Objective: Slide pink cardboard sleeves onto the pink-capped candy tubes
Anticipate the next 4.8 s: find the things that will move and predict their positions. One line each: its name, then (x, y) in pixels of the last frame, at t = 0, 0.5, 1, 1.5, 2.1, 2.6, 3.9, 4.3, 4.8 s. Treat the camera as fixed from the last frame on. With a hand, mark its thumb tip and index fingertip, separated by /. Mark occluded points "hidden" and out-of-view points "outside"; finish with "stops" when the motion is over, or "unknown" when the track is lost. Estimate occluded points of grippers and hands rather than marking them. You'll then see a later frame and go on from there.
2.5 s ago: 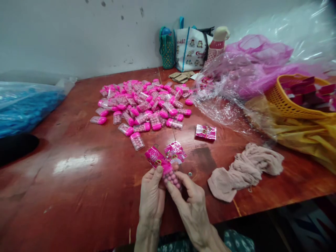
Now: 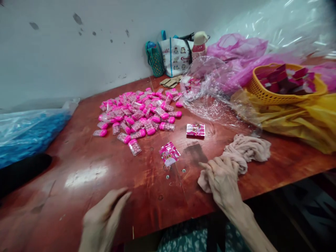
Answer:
pink printed sleeve: (170, 152) (167, 149) (165, 163) (165, 170) (164, 172) (165, 173) (140, 178) (115, 183) (128, 178)
left hand: (132, 198)/(130, 192) (159, 171)/(160, 170) (165, 162)/(165, 161) (165, 166)/(166, 166) (162, 171)/(159, 169) (160, 171)/(154, 168) (131, 177)/(130, 177) (104, 184)/(103, 187) (126, 181)/(127, 181)
right hand: (203, 164)/(205, 171) (168, 155)/(169, 159) (165, 170)/(171, 155) (170, 169)/(170, 181) (166, 172)/(169, 166) (172, 166)/(168, 170) (148, 154)/(152, 166) (134, 154)/(135, 148) (131, 174)/(132, 178)

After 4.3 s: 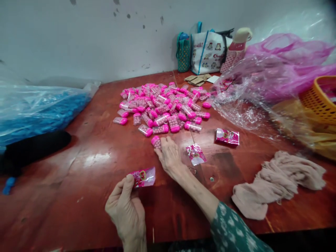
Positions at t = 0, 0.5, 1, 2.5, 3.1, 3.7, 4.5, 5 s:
pink printed sleeve: (143, 178) (162, 178) (154, 176) (165, 166) (176, 156) (181, 149) (182, 155) (183, 156)
pink-capped candy tube: (157, 143) (168, 150) (167, 149) (192, 175) (200, 177) (206, 173) (206, 178) (203, 174)
left hand: (132, 177)/(130, 180) (158, 179)/(160, 180) (149, 174)/(146, 172) (172, 163)/(174, 160) (182, 159)/(189, 154) (197, 165)/(201, 165) (194, 167)/(195, 164) (201, 172)/(197, 167)
right hand: (158, 150)/(159, 143) (166, 173)/(164, 178) (169, 151)/(170, 151) (196, 184)/(193, 169) (198, 186)/(200, 170) (203, 185)/(207, 168) (201, 187)/(205, 169) (200, 186)/(202, 170)

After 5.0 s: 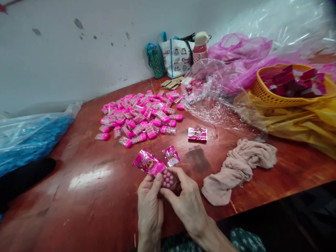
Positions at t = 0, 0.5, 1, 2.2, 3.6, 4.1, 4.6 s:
pink printed sleeve: (148, 163) (171, 159) (169, 161) (178, 164) (161, 162) (158, 164) (158, 165)
pink-capped candy tube: (166, 176) (178, 181) (172, 180) (178, 182) (169, 176) (167, 173) (166, 173)
left hand: (164, 174)/(163, 171) (178, 180)/(178, 174) (173, 180)/(171, 175) (176, 181)/(172, 178) (165, 170)/(165, 168) (166, 173)/(168, 170) (166, 175)/(172, 170)
right hand: (166, 187)/(167, 172) (176, 166)/(174, 172) (172, 171)/(168, 177) (171, 173)/(172, 175) (173, 173)/(169, 185) (173, 180)/(169, 186) (175, 180)/(171, 179)

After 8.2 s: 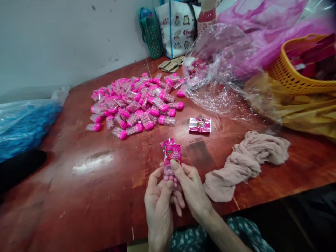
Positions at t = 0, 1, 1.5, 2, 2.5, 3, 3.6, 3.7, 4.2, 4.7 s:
pink printed sleeve: (173, 157) (159, 157) (166, 155) (160, 161) (157, 162) (154, 162) (163, 164) (162, 164) (141, 163) (148, 172)
pink-capped candy tube: (171, 174) (161, 169) (166, 166) (162, 172) (161, 173) (157, 171) (164, 175) (163, 175) (151, 174) (156, 183)
left hand: (172, 178)/(167, 171) (161, 174)/(160, 172) (159, 178)/(158, 171) (158, 181)/(161, 175) (157, 181)/(160, 188) (156, 177)/(159, 171) (167, 177)/(164, 178) (166, 177)/(164, 177) (145, 172)/(150, 172) (152, 180)/(159, 170)
right hand: (173, 163)/(167, 176) (164, 173)/(164, 170) (168, 169)/(162, 175) (164, 174)/(159, 186) (165, 172)/(161, 186) (161, 176)/(158, 185) (163, 171)/(161, 175) (163, 171)/(161, 177) (157, 179)/(158, 175) (158, 189)/(158, 201)

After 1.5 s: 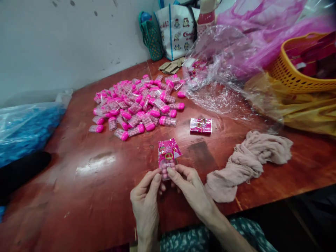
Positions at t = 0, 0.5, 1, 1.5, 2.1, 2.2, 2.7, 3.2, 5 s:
pink printed sleeve: (167, 155) (161, 161) (158, 162) (155, 162) (165, 164) (163, 165) (143, 163) (150, 172) (136, 197)
pink-capped candy tube: (167, 167) (164, 172) (162, 173) (158, 171) (166, 175) (164, 175) (152, 174) (158, 183) (150, 212)
left hand: (160, 178)/(160, 171) (160, 182)/(162, 175) (159, 181)/(162, 188) (158, 177)/(161, 171) (168, 177)/(166, 178) (167, 177)/(165, 178) (146, 172)/(151, 172) (154, 180)/(160, 170) (132, 208)/(140, 188)
right hand: (169, 169)/(163, 176) (166, 174)/(161, 186) (166, 173)/(162, 186) (162, 176)/(159, 185) (165, 171)/(163, 176) (164, 171)/(163, 177) (159, 179)/(160, 175) (160, 189)/(159, 201) (157, 224)/(155, 229)

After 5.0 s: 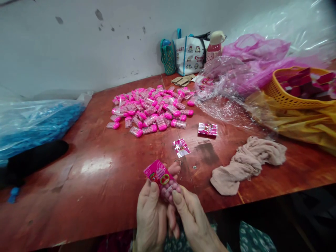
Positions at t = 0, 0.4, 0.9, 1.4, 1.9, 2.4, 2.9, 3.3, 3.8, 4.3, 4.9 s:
pink printed sleeve: (158, 174) (158, 179) (158, 178) (154, 183) (153, 190) (158, 186) (160, 187) (157, 189) (165, 172) (169, 180) (169, 177)
pink-capped candy tube: (167, 187) (165, 188) (165, 186) (162, 189) (163, 194) (168, 191) (168, 191) (167, 192) (172, 179) (175, 186) (172, 182)
left hand: (156, 180)/(160, 168) (149, 180)/(147, 173) (149, 175)/(148, 180) (149, 183)/(145, 189) (148, 197)/(143, 199) (143, 187)/(151, 184) (152, 185)/(156, 183) (148, 188)/(145, 190) (162, 173)/(169, 170) (171, 182)/(178, 176) (166, 175)/(177, 173)
right hand: (175, 196)/(170, 205) (175, 191)/(169, 205) (174, 188)/(169, 202) (173, 189)/(168, 205) (174, 191)/(170, 212) (178, 189)/(173, 206) (179, 188)/(175, 206) (180, 190)/(175, 209) (179, 185)/(176, 200) (178, 191)/(173, 199) (175, 187)/(173, 197)

